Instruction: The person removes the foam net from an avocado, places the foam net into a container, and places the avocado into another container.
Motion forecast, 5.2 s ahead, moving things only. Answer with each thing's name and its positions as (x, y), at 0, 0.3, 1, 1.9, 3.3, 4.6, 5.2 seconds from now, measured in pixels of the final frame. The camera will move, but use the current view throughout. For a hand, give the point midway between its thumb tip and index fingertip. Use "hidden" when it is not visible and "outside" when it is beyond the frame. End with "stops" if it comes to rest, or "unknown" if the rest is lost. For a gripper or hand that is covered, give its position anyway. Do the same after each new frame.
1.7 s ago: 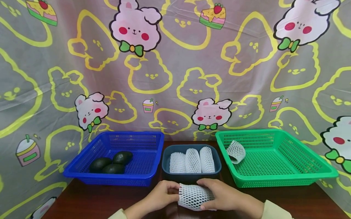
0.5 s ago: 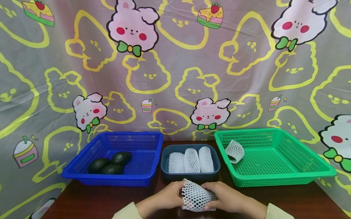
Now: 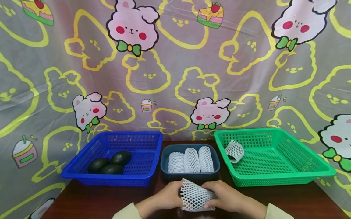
dark green avocado: (192, 196) (190, 196) (184, 194) (182, 194) (171, 193) stops
white foam net: (197, 196) (196, 196) (196, 195) (196, 195) (201, 165) (175, 156) (172, 158)
left hand: (187, 199) (185, 198) (181, 193) (180, 194) (168, 193) stops
right hand: (201, 200) (201, 198) (201, 196) (196, 197) (204, 167) (177, 159) (176, 160)

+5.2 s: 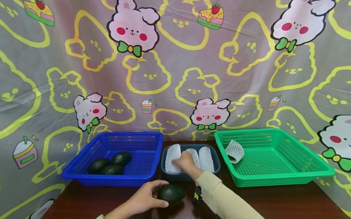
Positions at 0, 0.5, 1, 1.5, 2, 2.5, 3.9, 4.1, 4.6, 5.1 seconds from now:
dark green avocado: (172, 194) (172, 194) (171, 194) (168, 191) (163, 179) (151, 165) (133, 160) (133, 160) (134, 162) (134, 163)
left hand: (168, 194) (168, 195) (168, 193) (165, 190) (159, 179) (148, 166) (132, 161) (132, 162) stops
right hand: (176, 161) (174, 162) (177, 160) (181, 158) (173, 160) (160, 167) (152, 169) stops

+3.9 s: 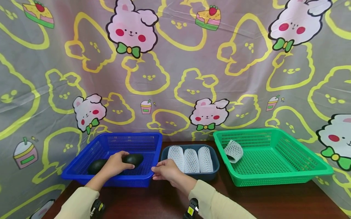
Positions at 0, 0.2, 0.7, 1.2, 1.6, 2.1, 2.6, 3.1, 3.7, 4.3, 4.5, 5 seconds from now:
dark green avocado: (133, 160) (133, 161) (134, 162) (134, 163) (133, 163) (132, 164) (132, 165) stops
left hand: (131, 161) (131, 162) (132, 163) (132, 165) (131, 165) (131, 164) (132, 162) (132, 162) (133, 161) (133, 161) (134, 160) (146, 152)
right hand: (151, 169) (151, 170) (151, 170) (151, 170) (151, 170) (151, 170) (151, 170) (151, 169) (154, 167) (167, 156) (174, 150) (194, 139)

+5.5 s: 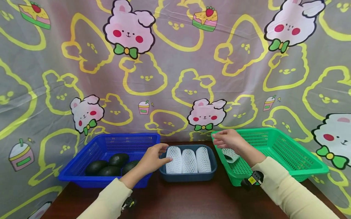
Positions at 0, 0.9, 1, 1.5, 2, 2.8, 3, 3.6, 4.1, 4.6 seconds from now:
left hand: (170, 153) (209, 163) (212, 163) (224, 162) (228, 165) stops
right hand: (214, 136) (239, 144) (239, 144) (238, 146) (234, 148) stops

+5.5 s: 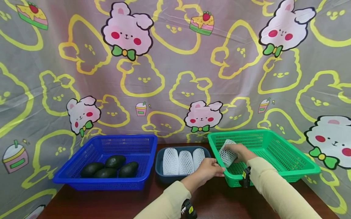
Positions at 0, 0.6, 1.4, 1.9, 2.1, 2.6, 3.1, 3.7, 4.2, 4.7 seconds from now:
white foam net: (228, 153) (229, 152) (227, 147) (224, 149) (223, 150) (218, 160) (209, 177) (198, 191) (188, 194) (185, 196)
dark green avocado: (228, 154) (229, 152) (227, 147) (224, 147) (223, 149) (217, 158) (207, 175) (196, 189) (188, 194) (186, 196)
left hand: (225, 168) (224, 167) (221, 167) (212, 169) (207, 168) (197, 172) (188, 180) (177, 190) (171, 194) (171, 198)
right hand: (229, 151) (230, 147) (227, 141) (223, 143) (219, 144) (214, 153) (202, 169) (191, 188) (184, 197) (181, 199)

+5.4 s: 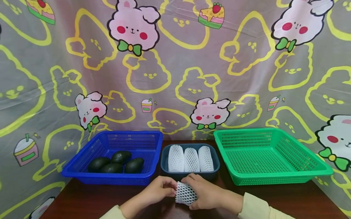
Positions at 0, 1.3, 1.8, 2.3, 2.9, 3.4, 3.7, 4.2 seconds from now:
white foam net: (190, 194) (193, 193) (195, 194) (195, 195) (197, 195) (199, 193) (198, 194) (205, 191)
dark green avocado: (191, 194) (191, 193) (191, 194) (190, 193) (185, 191) (184, 190) (183, 190) (176, 191)
left hand: (176, 191) (184, 189) (186, 196) (185, 197) (183, 193) (181, 192) (180, 192) (175, 190)
right hand: (185, 196) (195, 198) (195, 198) (196, 200) (200, 197) (199, 195) (196, 197) (202, 192)

